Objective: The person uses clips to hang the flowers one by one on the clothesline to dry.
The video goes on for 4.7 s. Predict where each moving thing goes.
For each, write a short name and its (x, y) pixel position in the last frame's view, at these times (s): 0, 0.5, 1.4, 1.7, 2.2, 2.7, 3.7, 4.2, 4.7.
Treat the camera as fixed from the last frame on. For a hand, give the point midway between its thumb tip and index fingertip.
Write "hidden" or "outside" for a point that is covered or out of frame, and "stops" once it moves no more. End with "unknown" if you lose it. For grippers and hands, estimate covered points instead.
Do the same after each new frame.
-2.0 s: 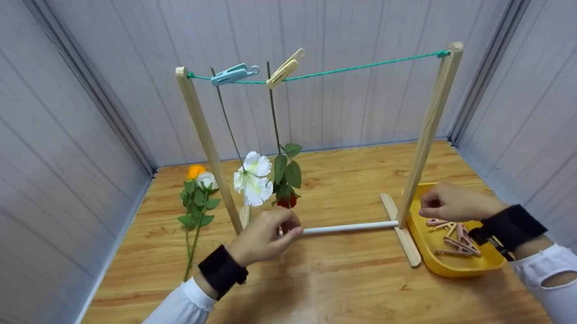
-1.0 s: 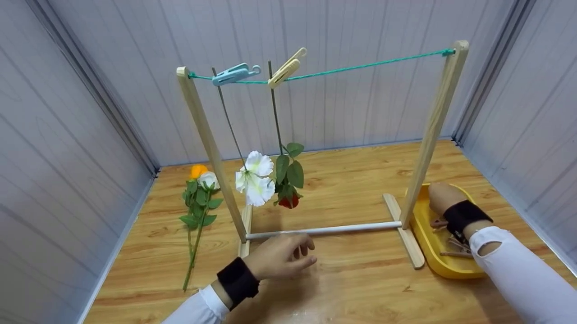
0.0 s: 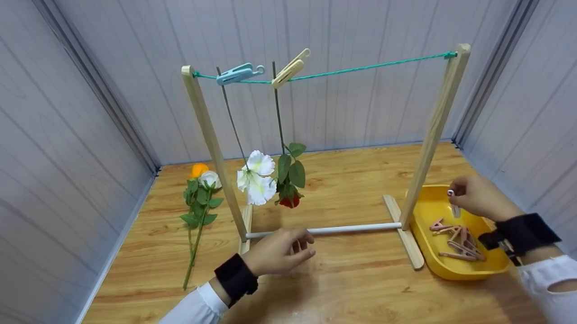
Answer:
white clothes clip: (454, 204) (444, 215) (358, 220) (344, 221) (340, 219) (339, 227) (343, 222) (346, 225) (348, 226)
left hand: (312, 247) (315, 238) (336, 228) (340, 226) (332, 224) (323, 227) (298, 217) (254, 204) (210, 193)
right hand: (446, 199) (442, 208) (369, 217) (355, 220) (348, 214) (335, 224) (350, 223) (352, 226) (353, 228)

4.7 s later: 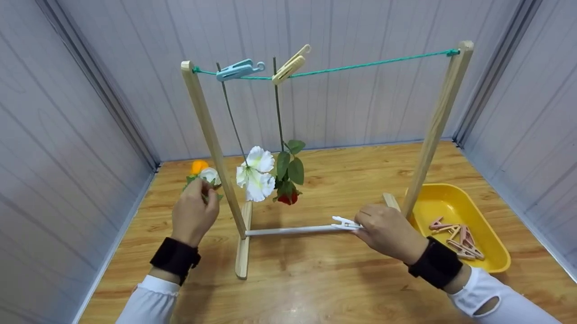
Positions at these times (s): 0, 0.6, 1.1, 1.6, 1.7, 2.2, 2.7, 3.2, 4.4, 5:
white rose with leafy stem: (207, 186) (207, 186) (205, 202) (202, 201) (201, 200) (201, 194) (206, 197) (210, 205) (218, 212) (258, 220)
white clothes clip: (347, 224) (348, 227) (347, 229) (348, 230) (347, 230) (347, 231) (346, 232) (347, 231) (356, 213) (361, 187)
left hand: (209, 189) (205, 215) (203, 220) (202, 218) (202, 221) (198, 201) (202, 211) (214, 214) (218, 179) (261, 171)
right hand: (353, 226) (353, 229) (354, 232) (353, 233) (353, 233) (354, 234) (352, 234) (353, 234) (364, 217) (371, 194)

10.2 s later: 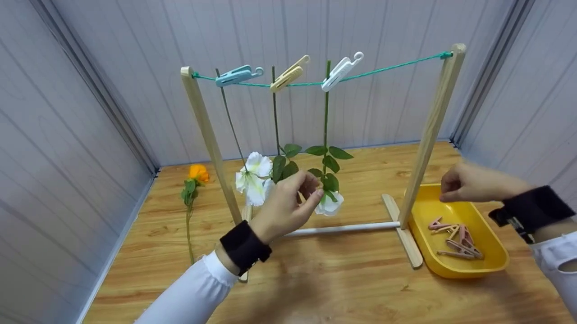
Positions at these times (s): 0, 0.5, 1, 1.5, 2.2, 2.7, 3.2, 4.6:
pink clothes clip: (438, 224) (438, 224) (438, 226) (430, 213) (434, 220) (392, 228) (354, 225) (342, 224)
left hand: (317, 189) (320, 211) (318, 223) (323, 229) (326, 221) (339, 222) (341, 221) (313, 217)
right hand: (439, 199) (437, 215) (432, 218) (431, 211) (432, 218) (388, 223) (353, 218) (345, 225)

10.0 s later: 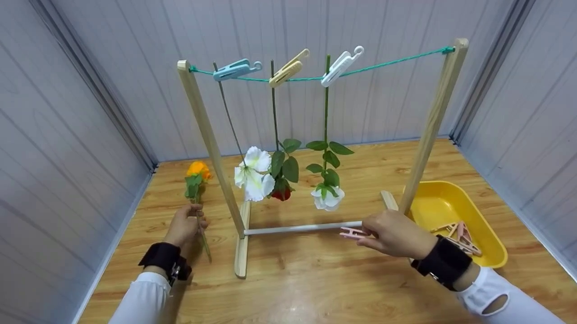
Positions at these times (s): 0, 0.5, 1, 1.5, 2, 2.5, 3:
orange flower with stem: (196, 200) (192, 194) (184, 186) (185, 184) (200, 199) (220, 203) (251, 209)
pink clothes clip: (355, 233) (355, 233) (356, 234) (356, 233) (357, 231) (361, 221) (369, 207)
left hand: (196, 213) (195, 192) (180, 176) (177, 164) (196, 164) (214, 171) (247, 170)
right hand: (358, 238) (359, 239) (361, 240) (360, 239) (363, 235) (367, 226) (377, 213)

